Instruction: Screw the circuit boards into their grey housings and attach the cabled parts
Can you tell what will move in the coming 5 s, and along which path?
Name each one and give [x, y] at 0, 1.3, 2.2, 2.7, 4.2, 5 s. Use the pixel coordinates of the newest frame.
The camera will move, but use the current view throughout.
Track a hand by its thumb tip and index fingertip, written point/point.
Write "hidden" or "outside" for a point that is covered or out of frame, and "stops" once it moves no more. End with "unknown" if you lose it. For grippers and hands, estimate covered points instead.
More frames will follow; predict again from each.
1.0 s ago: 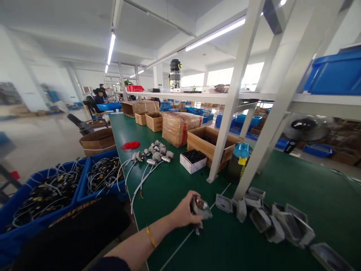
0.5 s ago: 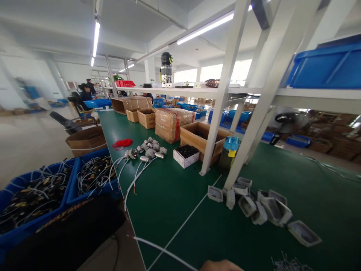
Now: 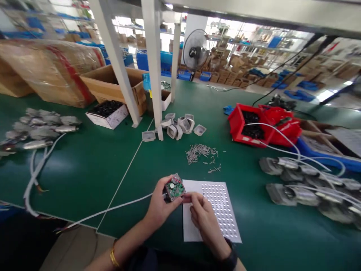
metal valve with circuit board housing and white cable: [174, 189] [181, 228] [180, 205] [183, 186] [183, 183] [184, 183]
metal tweezers: hidden [235, 226] [233, 214] [208, 191] [208, 186] [211, 186]
left hand: [180, 196]/[173, 178] [181, 245]/[191, 216] [186, 221]/[182, 192] [187, 200]/[183, 175] [188, 197]/[180, 168] [186, 195]/[183, 181]
right hand: [193, 192]/[185, 196] [220, 217]/[218, 221] [227, 209]/[226, 211] [204, 188]/[204, 188] [202, 182]/[202, 185] [200, 184]/[200, 185]

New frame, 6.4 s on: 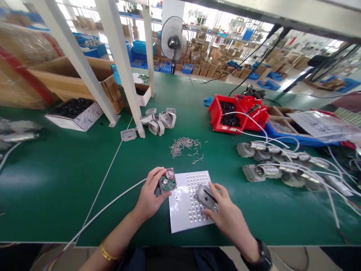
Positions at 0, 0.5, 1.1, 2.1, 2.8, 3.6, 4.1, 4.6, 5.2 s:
metal valve with circuit board housing and white cable: [166, 181] [166, 181] [169, 185] [164, 186] [160, 195] [164, 175] [161, 177] [158, 179] [163, 177]
metal tweezers: [210, 196] [189, 165] hidden hidden [174, 208] [187, 148] [186, 157] [186, 172] [176, 163]
grey plastic housing cover: [206, 196] [183, 172] [171, 183] [165, 184] [159, 203] hidden hidden [157, 188] [162, 187]
left hand: [170, 190]/[166, 171] [170, 192]/[164, 174] [171, 194]/[167, 173] [166, 169]/[168, 178] [161, 205]/[159, 191] [155, 189]/[153, 174] unknown
right hand: [210, 206]/[210, 183] [185, 169]/[182, 158] [168, 189]/[172, 176] unknown

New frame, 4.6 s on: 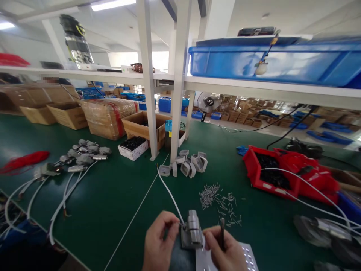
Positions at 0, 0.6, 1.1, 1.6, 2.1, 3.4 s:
metal tweezers: [222, 234] [208, 218] [208, 222] [208, 233] [245, 227] [214, 256]
left hand: [172, 220]/[174, 226] [180, 224]/[185, 226] [180, 229]/[184, 234] [178, 234]/[188, 227] [186, 203]/[190, 204] [182, 250]/[184, 254]
right hand: [209, 230]/[209, 239] [199, 227]/[199, 226] [200, 223]/[198, 225] [202, 230]/[196, 230] [239, 231]/[236, 228] [206, 248]/[204, 251]

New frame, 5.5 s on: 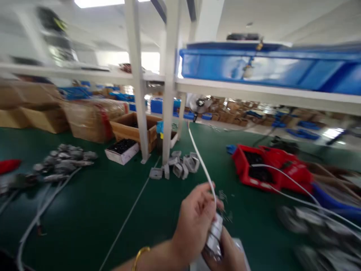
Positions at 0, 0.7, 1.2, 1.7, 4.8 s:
metal valve with circuit board housing and white cable: [214, 235] [302, 262] [306, 263] [330, 269] hidden
left hand: [212, 201]/[210, 187] outside/[229, 260] outside outside/[321, 270] [33, 179]/[12, 184]

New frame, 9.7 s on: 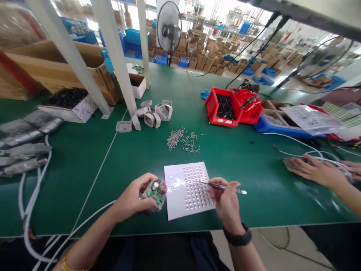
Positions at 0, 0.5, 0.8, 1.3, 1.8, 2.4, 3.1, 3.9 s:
metal tweezers: [223, 187] [214, 202] [214, 202] [213, 203] [184, 177] [183, 174] stops
metal valve with circuit board housing and white cable: [154, 193] [162, 207] [162, 206] [153, 181] [159, 177] [159, 175] stops
left hand: [156, 200]/[160, 184] [162, 219]/[171, 192] [164, 218]/[170, 196] [159, 196]/[153, 171] [167, 189]/[158, 167] [167, 187]/[159, 165] stops
right hand: [236, 179]/[212, 182] [200, 196]/[199, 199] [200, 197]/[199, 202] [202, 200]/[202, 202] [179, 175]/[180, 176] [177, 171]/[178, 172] [175, 172]/[175, 172] [173, 172]/[174, 172]

